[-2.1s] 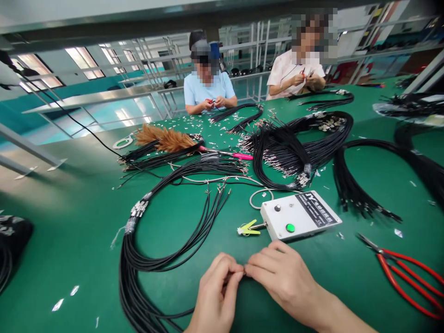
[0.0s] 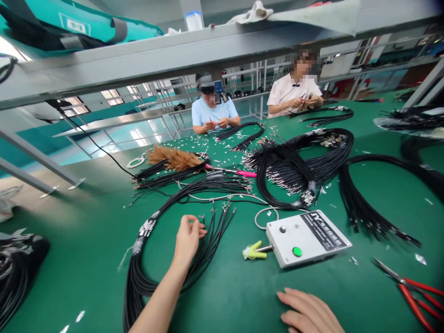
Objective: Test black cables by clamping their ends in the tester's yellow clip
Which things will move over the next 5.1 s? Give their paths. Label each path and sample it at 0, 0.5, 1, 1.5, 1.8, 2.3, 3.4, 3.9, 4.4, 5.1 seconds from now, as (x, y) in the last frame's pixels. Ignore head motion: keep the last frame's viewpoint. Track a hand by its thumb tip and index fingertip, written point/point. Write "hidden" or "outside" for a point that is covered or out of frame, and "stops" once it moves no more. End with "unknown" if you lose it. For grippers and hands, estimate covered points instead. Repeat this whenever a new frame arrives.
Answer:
black cable with stripped end: (155, 293) (173, 322) stops
black cable with stripped end: hidden hidden (185, 332) outside outside outside outside outside outside outside

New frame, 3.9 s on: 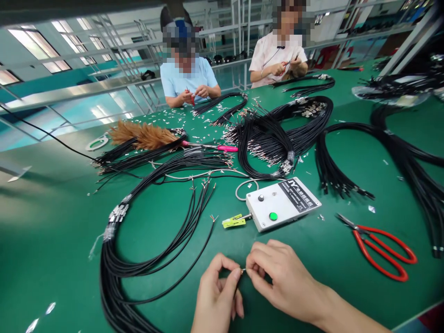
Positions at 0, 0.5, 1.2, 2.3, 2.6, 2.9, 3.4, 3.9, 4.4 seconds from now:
black cable with stripped end: (156, 327) (156, 332) (155, 321) (156, 320) (156, 323) (154, 330) (154, 332) (153, 327) (146, 317)
left hand: (240, 263)/(237, 277) (242, 270)/(243, 278) (236, 269)/(236, 260) (236, 260)/(239, 265) (237, 265)/(240, 272) (235, 260)/(233, 271) (229, 276)/(239, 281) (249, 300)/(250, 305) (250, 286)/(248, 271)
right hand: (251, 268)/(251, 277) (250, 265)/(250, 275) (244, 269)/(248, 275) (236, 267)/(245, 280) (238, 268)/(244, 278) (241, 270)/(247, 280) (247, 272)/(244, 282) (251, 294)/(252, 291) (242, 284)/(238, 283)

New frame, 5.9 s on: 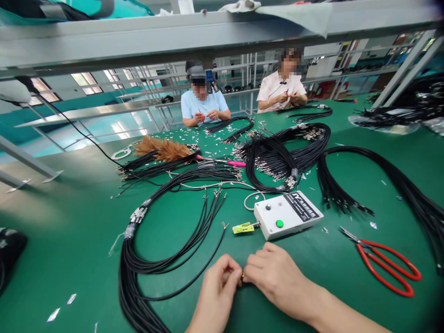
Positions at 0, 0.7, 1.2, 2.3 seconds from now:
black cable with stripped end: (165, 326) (164, 294) (163, 291) (156, 305)
left hand: (246, 266)/(239, 281) (230, 237)/(225, 249) (230, 227)/(228, 234) (224, 230)/(223, 236)
right hand: (243, 274)/(253, 285) (246, 234)/(243, 220) (244, 227)/(248, 228) (287, 239)/(284, 241)

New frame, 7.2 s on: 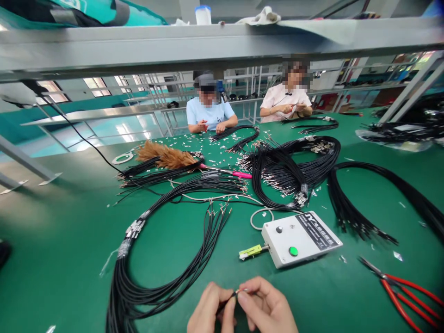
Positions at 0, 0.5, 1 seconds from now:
black cable with stripped end: (223, 303) (220, 304) outside

